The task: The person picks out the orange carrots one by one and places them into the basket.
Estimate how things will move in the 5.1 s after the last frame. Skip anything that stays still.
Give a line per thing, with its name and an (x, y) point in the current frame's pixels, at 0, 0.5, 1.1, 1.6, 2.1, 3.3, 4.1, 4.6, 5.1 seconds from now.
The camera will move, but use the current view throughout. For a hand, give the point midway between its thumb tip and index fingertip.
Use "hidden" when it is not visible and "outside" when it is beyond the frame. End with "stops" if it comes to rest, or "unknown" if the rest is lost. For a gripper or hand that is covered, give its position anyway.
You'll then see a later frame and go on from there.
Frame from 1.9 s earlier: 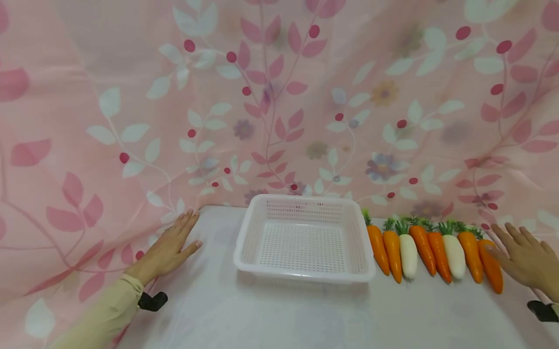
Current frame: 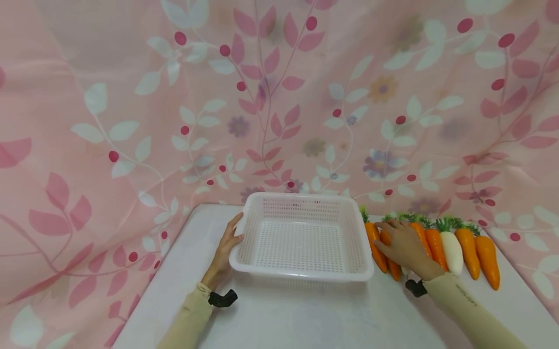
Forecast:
orange toy carrot: (376, 246) (376, 246) (373, 245) (374, 242) (381, 227) (349, 216) (308, 221) (296, 220) (285, 226)
right hand: (374, 234) (366, 233) (362, 231) (362, 232) (377, 215) (350, 203) (309, 208) (295, 208) (284, 215)

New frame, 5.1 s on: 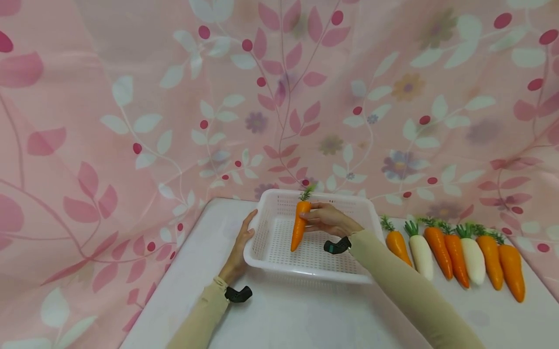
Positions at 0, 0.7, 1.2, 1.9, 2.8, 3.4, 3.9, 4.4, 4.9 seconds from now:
orange toy carrot: (300, 224) (287, 231) (280, 236) (277, 240) stops
right hand: (299, 213) (284, 222) (277, 226) (278, 230) (278, 232) (292, 226) (321, 223) (368, 206) (396, 235)

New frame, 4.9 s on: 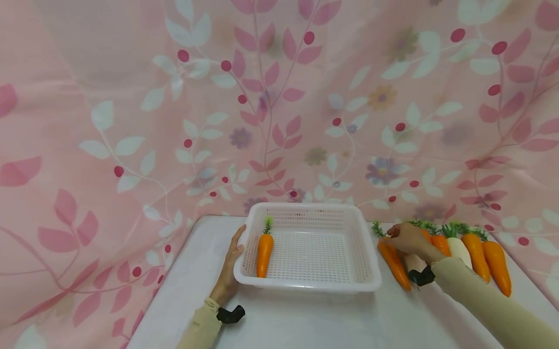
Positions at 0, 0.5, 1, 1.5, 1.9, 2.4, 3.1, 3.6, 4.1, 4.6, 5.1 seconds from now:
orange toy carrot: (393, 262) (391, 264) (390, 264) (391, 264) (391, 263) (388, 260) (387, 232) (374, 220) (350, 221) (323, 233) (305, 240)
right hand: (385, 239) (380, 249) (382, 249) (382, 248) (382, 248) (378, 245) (382, 217) (371, 204) (349, 206) (322, 216) (302, 226)

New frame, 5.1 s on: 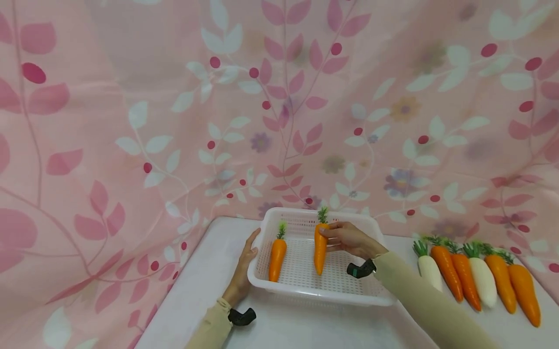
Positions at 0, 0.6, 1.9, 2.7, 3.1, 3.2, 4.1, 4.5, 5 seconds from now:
orange toy carrot: (321, 246) (308, 255) (291, 259) stops
right hand: (317, 233) (306, 239) (290, 247) (289, 251) (292, 252) (292, 251) (307, 244) (332, 236) (395, 229)

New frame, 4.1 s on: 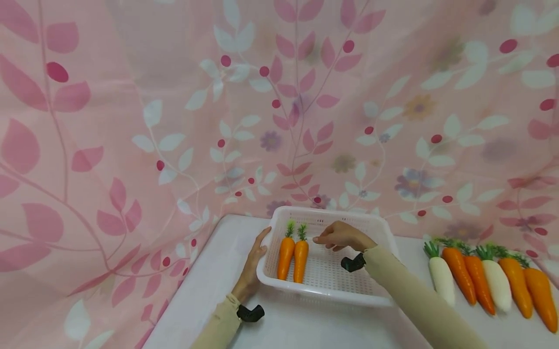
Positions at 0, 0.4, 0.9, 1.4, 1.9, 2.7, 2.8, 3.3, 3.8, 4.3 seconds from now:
right hand: (316, 243) (341, 236) (406, 230) (449, 244) (450, 255) (449, 259) (449, 259) (448, 259) (446, 259) (448, 254)

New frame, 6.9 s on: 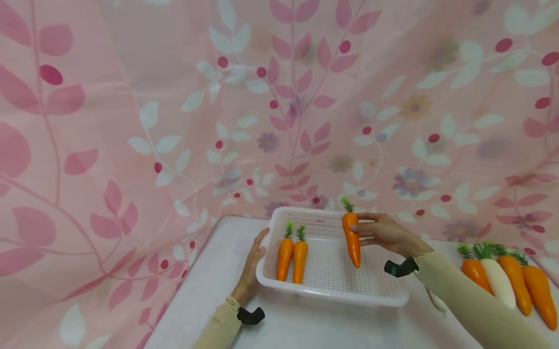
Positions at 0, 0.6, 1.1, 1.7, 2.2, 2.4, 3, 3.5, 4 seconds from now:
dark orange toy carrot: (352, 238) (332, 246) (321, 251) (316, 258) (314, 262) stops
right hand: (352, 222) (332, 231) (322, 238) (317, 246) (315, 254) (317, 254) (316, 255) (317, 256) (326, 249)

